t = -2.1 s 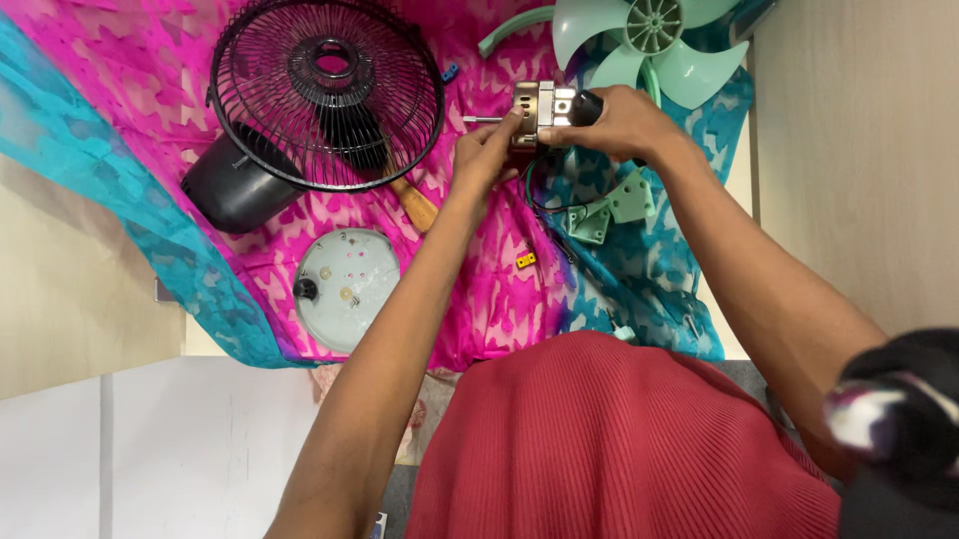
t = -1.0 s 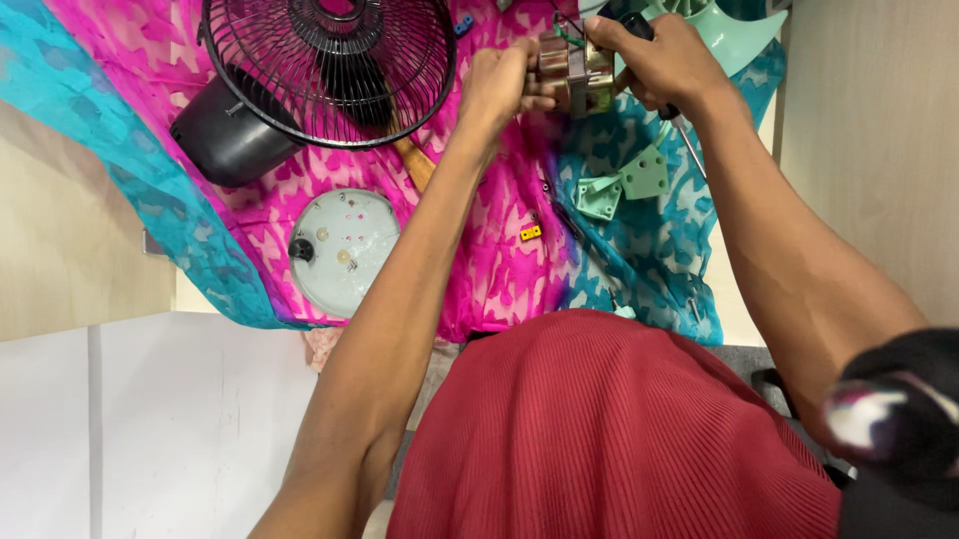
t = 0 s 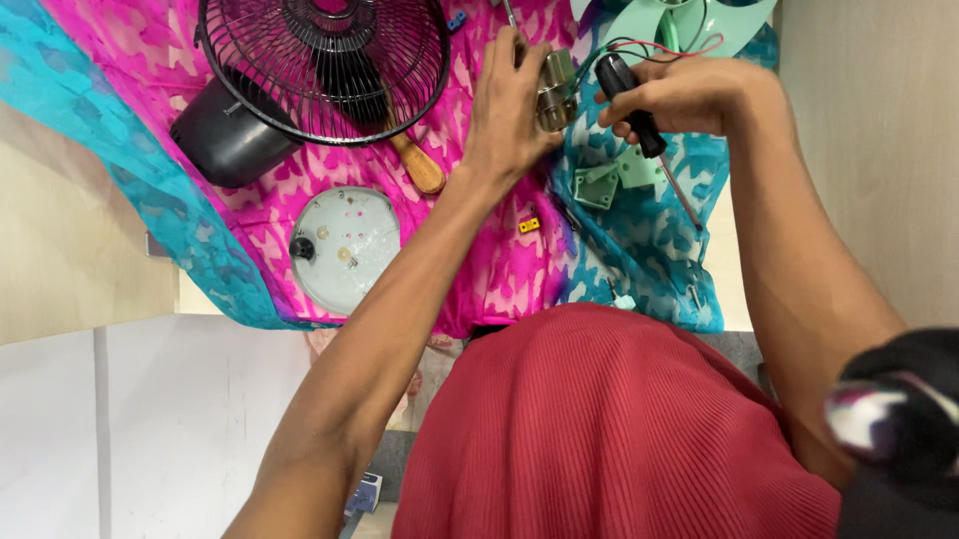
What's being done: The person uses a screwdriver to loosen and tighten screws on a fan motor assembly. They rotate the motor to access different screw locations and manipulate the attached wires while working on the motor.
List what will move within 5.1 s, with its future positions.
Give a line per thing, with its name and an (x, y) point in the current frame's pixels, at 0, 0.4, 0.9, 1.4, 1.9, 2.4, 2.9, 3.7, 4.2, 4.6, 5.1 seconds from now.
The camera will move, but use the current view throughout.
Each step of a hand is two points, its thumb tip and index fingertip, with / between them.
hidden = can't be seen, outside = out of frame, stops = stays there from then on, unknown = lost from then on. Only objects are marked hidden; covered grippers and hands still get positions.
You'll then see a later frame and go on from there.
metal fan motor with wires: (551, 90) (538, 100) (539, 108) (540, 104) (541, 101) (538, 108) (544, 113) (531, 103) (547, 107) (549, 104) (540, 106)
black-handled screwdriver: (649, 139) (690, 84) (645, 81) (591, 78) (577, 80) (566, 80) (547, 84) (576, 80) (592, 78) (572, 44) (603, 64)
left hand: (560, 132)/(546, 45) (542, 143)/(534, 75) (549, 166)/(539, 107) (541, 152)/(523, 77) (540, 149)/(526, 88) (542, 149)/(524, 88) (545, 147)/(531, 91) (554, 142)/(538, 86) (552, 145)/(537, 90) (549, 152)/(532, 89) (547, 153)/(524, 90)
right hand: (594, 118)/(603, 127) (674, 38)/(676, 39) unknown

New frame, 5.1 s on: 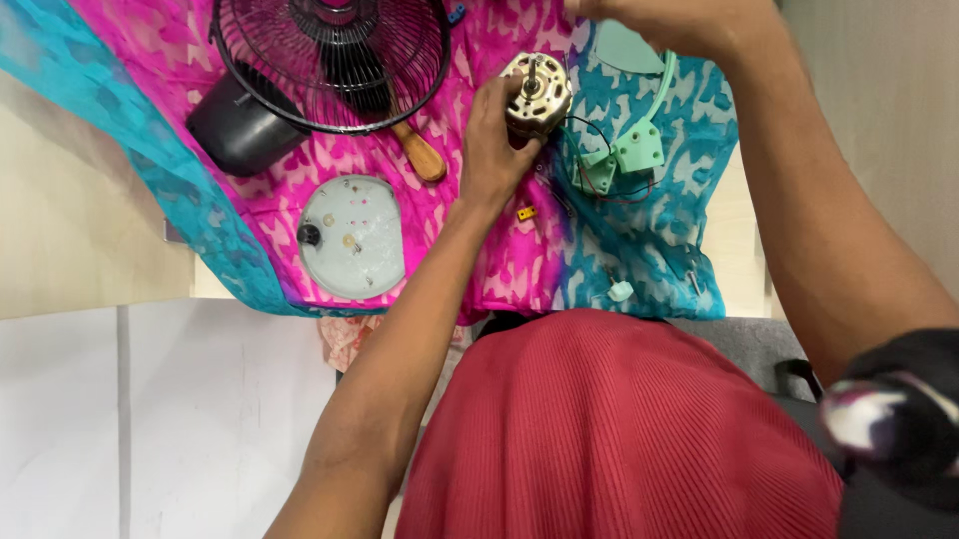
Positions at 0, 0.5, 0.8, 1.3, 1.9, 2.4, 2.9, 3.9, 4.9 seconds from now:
metal fan motor with wires: (536, 93) (535, 94) (519, 89) (524, 100) (515, 100) (531, 98) (526, 92) (524, 106) (522, 114)
black-handled screwdriver: (599, 50) (628, 69) (626, 43) (586, 40) (593, 2) (633, 21) (611, 24) (591, 51) (584, 65)
left hand: (545, 141)/(520, 77) (557, 128)/(509, 71) (544, 131)/(499, 70) (521, 132)/(490, 71) (538, 144)/(494, 63) (531, 147)/(520, 56) (529, 125)/(525, 40) (516, 141)/(522, 49) (515, 143)/(518, 61)
right hand: (584, 28)/(612, 22) (598, 102)/(604, 82) (597, 70)/(605, 62) (557, 62)/(600, 51) (579, 32)/(593, 15) (603, 47)/(603, 45) (575, 49)/(580, 34) (543, 84)/(559, 80) (546, 91)/(548, 81)

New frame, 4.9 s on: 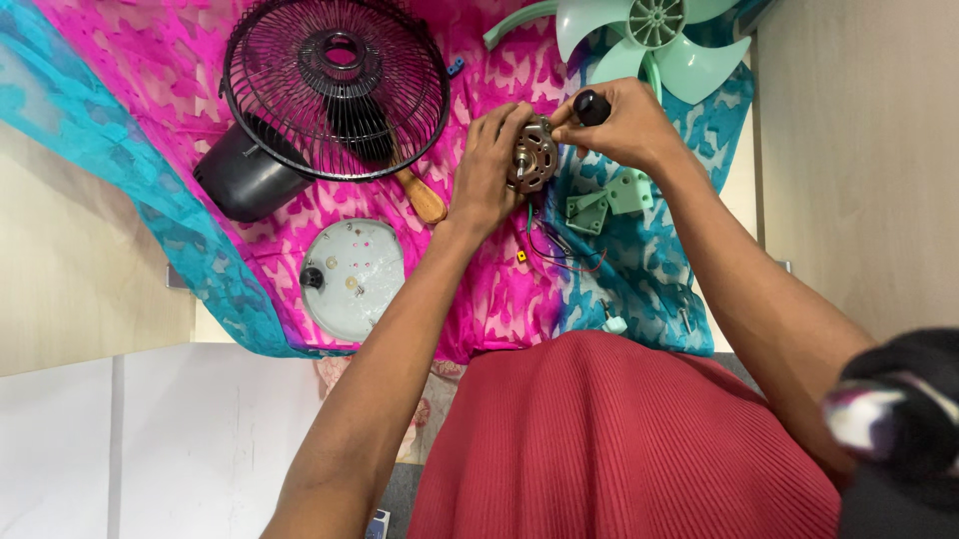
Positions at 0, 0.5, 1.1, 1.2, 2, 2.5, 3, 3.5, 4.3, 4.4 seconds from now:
black-handled screwdriver: (590, 109) (648, 76) (693, 131) stops
left hand: (524, 179)/(528, 105) (530, 173)/(527, 101) (527, 202)/(504, 124) (526, 205)/(502, 128) (494, 197)/(476, 135) (535, 156)/(530, 126) (534, 142)/(532, 121) (533, 135)/(534, 122) (545, 157)/(536, 135) (547, 166)/(537, 141)
right hand: (554, 133)/(556, 123) (631, 83)/(654, 74) (623, 130)/(641, 84) (624, 130)/(645, 80) (583, 156)/(579, 147) (546, 197)/(549, 186) (543, 205)/(547, 199) (547, 200)/(552, 199) (560, 130)/(561, 125) (561, 134)/(560, 130)

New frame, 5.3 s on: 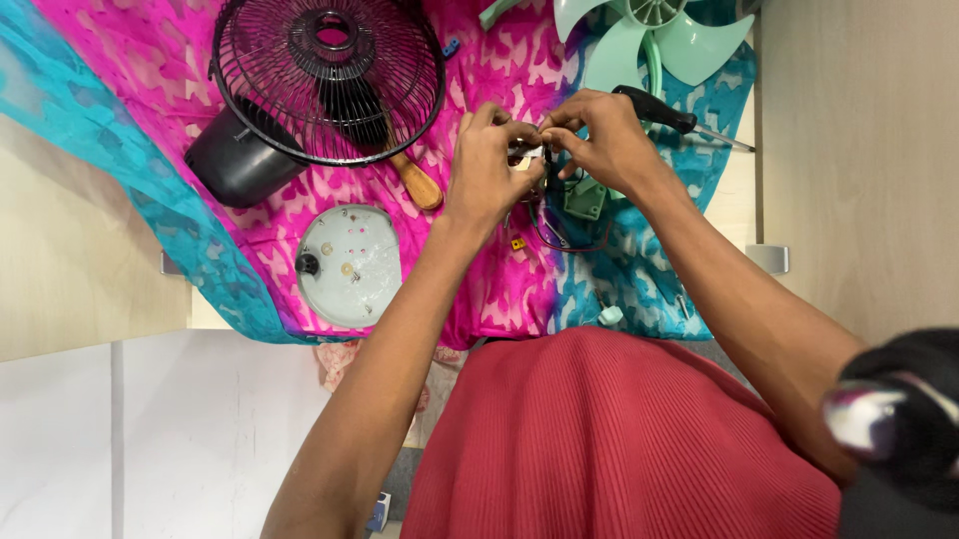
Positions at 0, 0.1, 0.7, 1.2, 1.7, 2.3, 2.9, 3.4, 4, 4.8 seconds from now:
metal fan motor with wires: (527, 162) (527, 160) (526, 151) (527, 151) (526, 151) (526, 152) (527, 152) (531, 153) (515, 145) (526, 151)
black-handled screwdriver: (682, 121) (682, 121) (682, 121) (682, 121) (682, 121) (682, 121) (682, 121) (650, 86) (624, 100) (612, 191)
left hand: (537, 163)/(538, 130) (537, 162)/(536, 131) (536, 156)/(529, 104) (533, 151)/(530, 106) (535, 153)/(523, 104) (532, 158)/(523, 106) (537, 155)/(535, 119) (546, 160)/(533, 124) (545, 141)/(514, 115) (549, 166)/(523, 113)
right hand: (547, 132)/(544, 125) (548, 132)/(545, 125) (544, 126)/(558, 132) (538, 102)/(565, 122) (553, 49)/(545, 61) (555, 46)/(563, 101) (582, 67)/(589, 47) (645, 98)/(643, 73) (642, 120)/(679, 110) (623, 215)/(621, 181)

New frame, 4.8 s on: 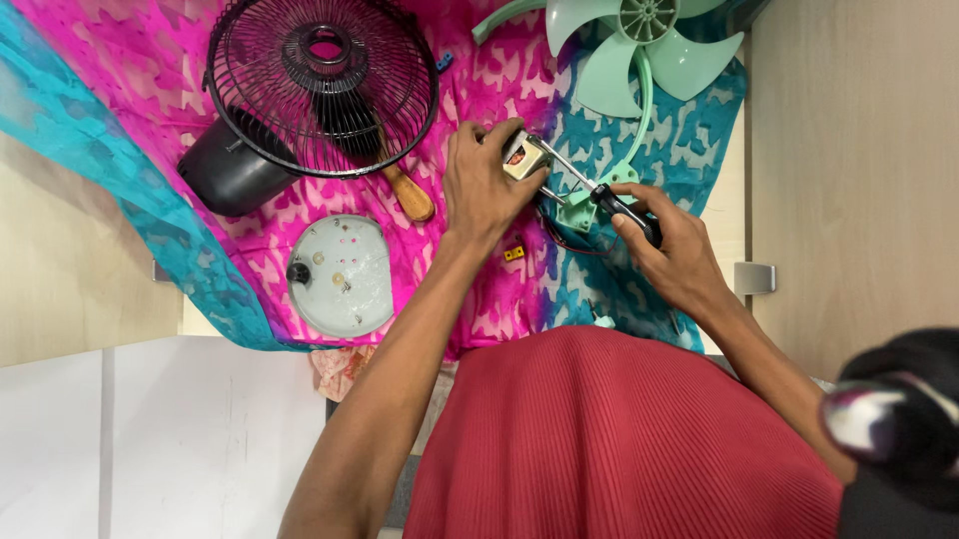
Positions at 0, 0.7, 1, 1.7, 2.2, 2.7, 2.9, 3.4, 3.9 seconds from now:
black-handled screwdriver: (604, 196) (609, 189) (614, 183) (619, 175) (631, 151) (638, 157) (641, 149) (641, 149) (638, 157)
right hand: (616, 220)/(614, 187) (624, 218)/(617, 185) (631, 216)/(619, 172) (640, 197)/(643, 177) (695, 161)/(697, 150) (698, 157)/(705, 135) (686, 151)/(684, 154) (693, 155)/(694, 151) (701, 174)/(711, 149)

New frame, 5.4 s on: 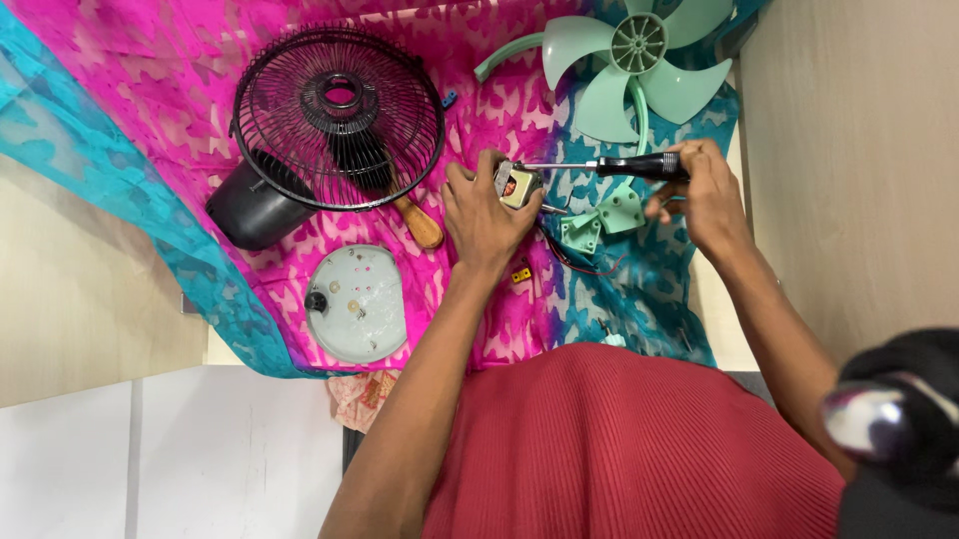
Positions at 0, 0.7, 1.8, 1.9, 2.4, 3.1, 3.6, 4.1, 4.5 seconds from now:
black-handled screwdriver: (607, 166) (610, 162) (603, 172) (603, 171) (594, 174) (590, 188) (595, 186) (588, 194) (580, 202)
left hand: (539, 194)/(497, 159) (541, 195)/(497, 155) (538, 191)/(485, 141) (537, 190)/(488, 142) (532, 185)/(508, 149) (528, 180)/(515, 154) (530, 186)/(520, 158) (526, 186)/(516, 158) (520, 192)/(513, 167)
right hand: (688, 144)/(672, 150) (682, 153)/(678, 127) (676, 152)/(672, 169) (664, 165)/(662, 160) (646, 163)/(627, 176) (613, 218)/(602, 179) (622, 196)/(608, 183) (605, 218)/(597, 180) (595, 215)/(588, 192)

